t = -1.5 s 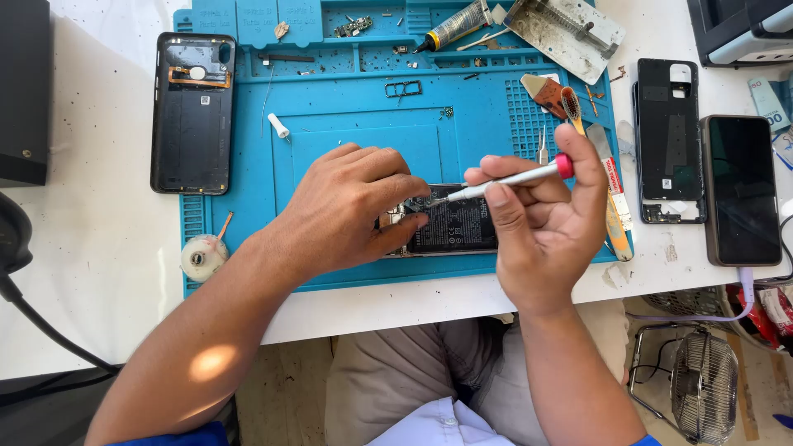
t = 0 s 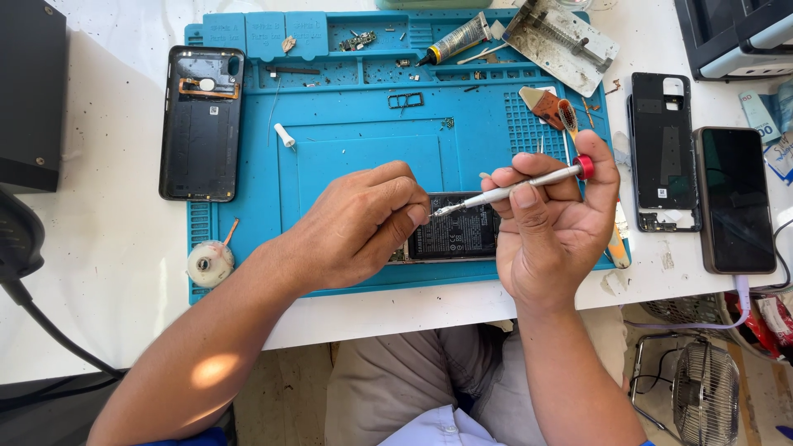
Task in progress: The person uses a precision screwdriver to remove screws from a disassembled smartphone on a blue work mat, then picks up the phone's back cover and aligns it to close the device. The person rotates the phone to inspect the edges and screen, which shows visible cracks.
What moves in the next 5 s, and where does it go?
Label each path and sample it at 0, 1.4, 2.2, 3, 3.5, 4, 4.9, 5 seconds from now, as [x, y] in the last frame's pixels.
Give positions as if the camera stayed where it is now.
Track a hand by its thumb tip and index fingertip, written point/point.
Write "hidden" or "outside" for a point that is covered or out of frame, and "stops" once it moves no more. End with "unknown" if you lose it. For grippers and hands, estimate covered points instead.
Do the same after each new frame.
precision screwdriver with red cap: [515, 190] [516, 192] [515, 191] [442, 243] [417, 248] [429, 245] [409, 242] [409, 246]
opened smartphone with exposed battery: [449, 229] [449, 229] [449, 229] [431, 223] stops
left hand: [422, 210]/[421, 221] [418, 207]/[422, 219] [420, 204]/[421, 214] [379, 207]/[365, 186] [374, 227]/[362, 196] stops
right hand: [523, 191]/[585, 139] [523, 194]/[583, 146] [508, 200]/[584, 152] [431, 258]/[469, 201] [407, 263]/[434, 211] [421, 258]/[446, 206] [398, 262]/[414, 207] [399, 259]/[406, 218]

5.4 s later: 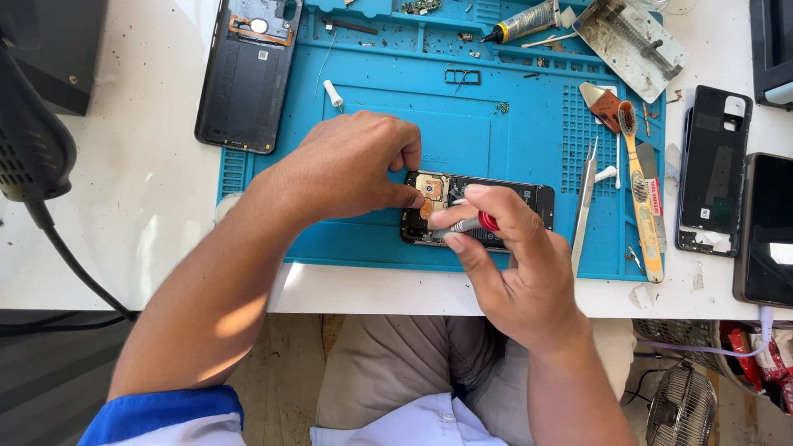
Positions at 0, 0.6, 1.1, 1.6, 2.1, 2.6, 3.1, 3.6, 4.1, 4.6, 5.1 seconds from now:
precision screwdriver with red cap: [466, 225] [473, 220] [473, 222] [474, 219] [471, 222] [462, 230] [461, 237] [463, 244] [479, 231] [574, 173] [572, 172]
opened smartphone with exposed battery: [477, 211] [476, 210] [476, 210] [476, 210] [476, 210] [479, 206] [487, 208] [491, 206] [495, 207] [488, 212] [488, 212]
left hand: [421, 206]/[405, 172] [417, 205]/[405, 171] [415, 202]/[405, 171] [416, 204]/[406, 171] [414, 202]/[405, 171] [415, 199]/[404, 170] [445, 179]/[410, 173] [447, 171]/[420, 176] [456, 173]/[425, 181] [464, 197]/[486, 188] [484, 199]/[484, 183]
right hand: [450, 238]/[469, 193] [453, 236]/[482, 187] [454, 238]/[482, 188] [460, 238]/[485, 179] [456, 237]/[477, 189] [449, 234]/[466, 207] [458, 234]/[463, 209] [463, 236]/[462, 217] [452, 238]/[485, 197] [551, 182]/[635, 130] [555, 177]/[631, 130]

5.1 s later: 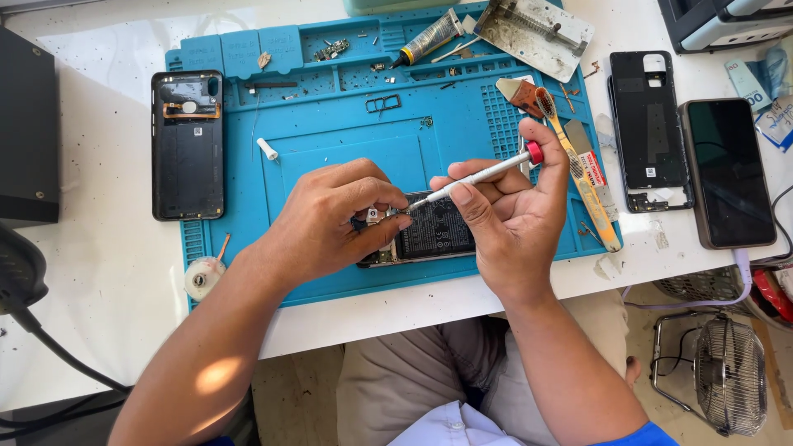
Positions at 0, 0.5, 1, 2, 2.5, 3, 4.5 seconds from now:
precision screwdriver with red cap: [476, 180] [473, 180] [485, 178] [486, 191] [482, 189] [478, 190] [369, 220]
left hand: [409, 220]/[403, 206] [391, 205]/[399, 211] [390, 197]/[401, 193] [392, 198]/[402, 197] [393, 206]/[403, 198] [388, 197]/[401, 179] [339, 153]/[360, 149]
right hand: [458, 188]/[520, 129] [454, 189]/[515, 131] [469, 184]/[540, 134] [461, 199]/[535, 159] [458, 197]/[529, 155] [455, 198]/[526, 157] [365, 232]/[365, 189]

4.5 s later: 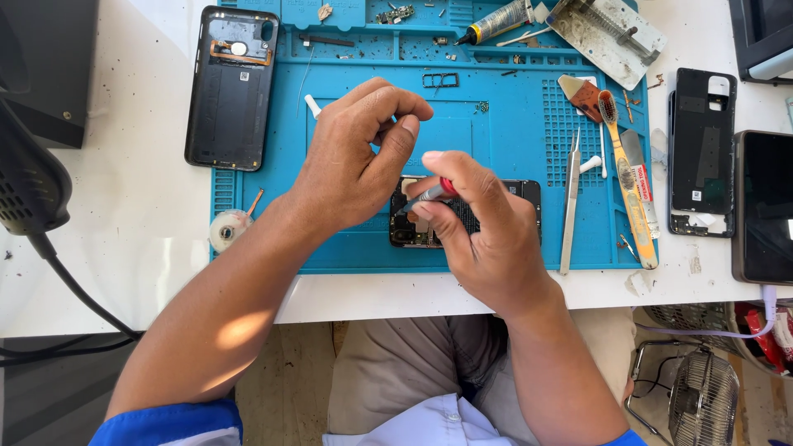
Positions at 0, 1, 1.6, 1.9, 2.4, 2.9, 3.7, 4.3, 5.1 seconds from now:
precision screwdriver with red cap: [429, 195] [434, 202] [437, 199] [431, 198] [469, 176] [537, 158] [545, 155] [541, 160] [544, 154]
left hand: [411, 118]/[429, 118] [414, 123]/[432, 123] [416, 125]/[434, 124] [415, 124]/[433, 126] [427, 148]/[436, 162] [449, 181]/[449, 177] [437, 155]/[438, 165] [437, 153]/[436, 165] [438, 146]/[452, 154]
right hand: [419, 207]/[433, 160] [429, 212]/[433, 173] [419, 209]/[440, 173] [427, 207]/[436, 166] [448, 189]/[495, 132] [517, 151]/[590, 113] [546, 150]/[613, 124] [530, 162]/[602, 131] [542, 154]/[607, 126]

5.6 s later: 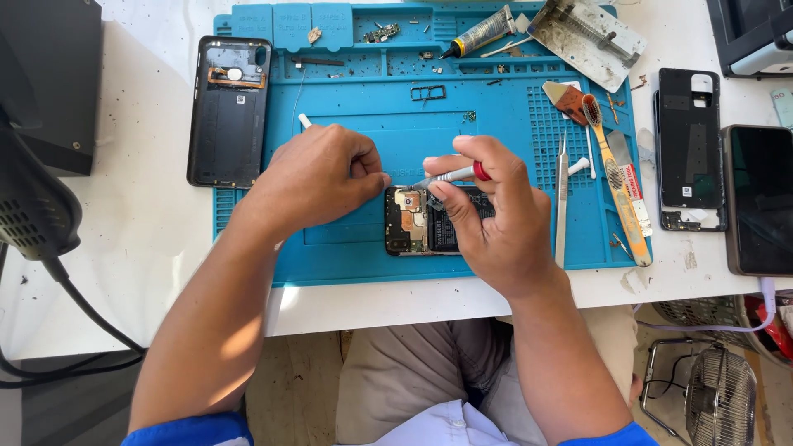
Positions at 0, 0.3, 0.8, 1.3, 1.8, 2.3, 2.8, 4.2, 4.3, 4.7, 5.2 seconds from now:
precision screwdriver with red cap: [449, 177] [439, 175] [430, 177] [402, 140] [424, 141] [437, 140] [438, 144] [432, 145] [427, 147] [418, 151] [475, 143]
right hand: [437, 188]/[460, 145] [427, 185]/[449, 143] [425, 188]/[437, 141] [394, 162]/[385, 99] [408, 161]/[405, 92] [414, 157]/[419, 94] [410, 156]/[410, 109] [412, 166]/[406, 105] [406, 166]/[404, 105] [401, 169]/[408, 118] [465, 146]/[548, 60]

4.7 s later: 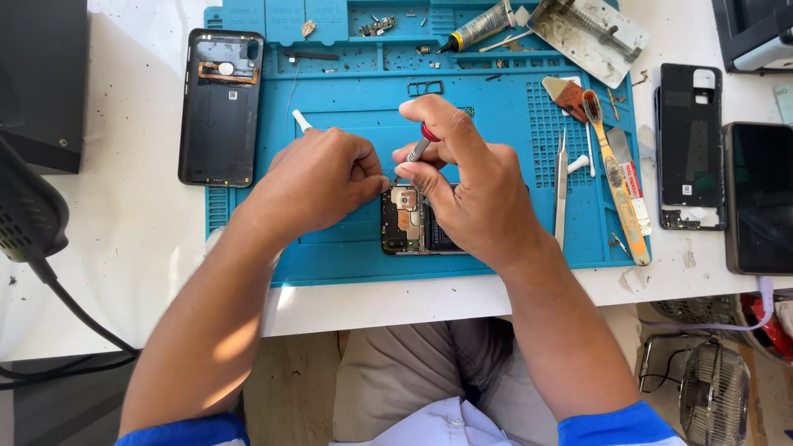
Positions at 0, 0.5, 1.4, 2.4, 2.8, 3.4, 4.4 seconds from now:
precision screwdriver with red cap: [418, 150] [478, 141] [603, 221] [566, 221] stops
opened smartphone with exposed battery: [441, 224] [441, 224] [462, 226] [369, 174] [386, 157] [384, 164] [379, 162]
left hand: [377, 181]/[366, 191] [381, 186]/[370, 194] [420, 268]/[432, 186] [417, 164]/[431, 117] [395, 118]/[421, 108] [396, 130]/[422, 114] [391, 125]/[417, 112]
right hand: [399, 167]/[407, 115] [465, 144]/[552, 56] [595, 215]/[603, 179] [345, 250]/[388, 126] [222, 262]/[218, 251] [198, 258]/[190, 225] [225, 241]/[216, 223]

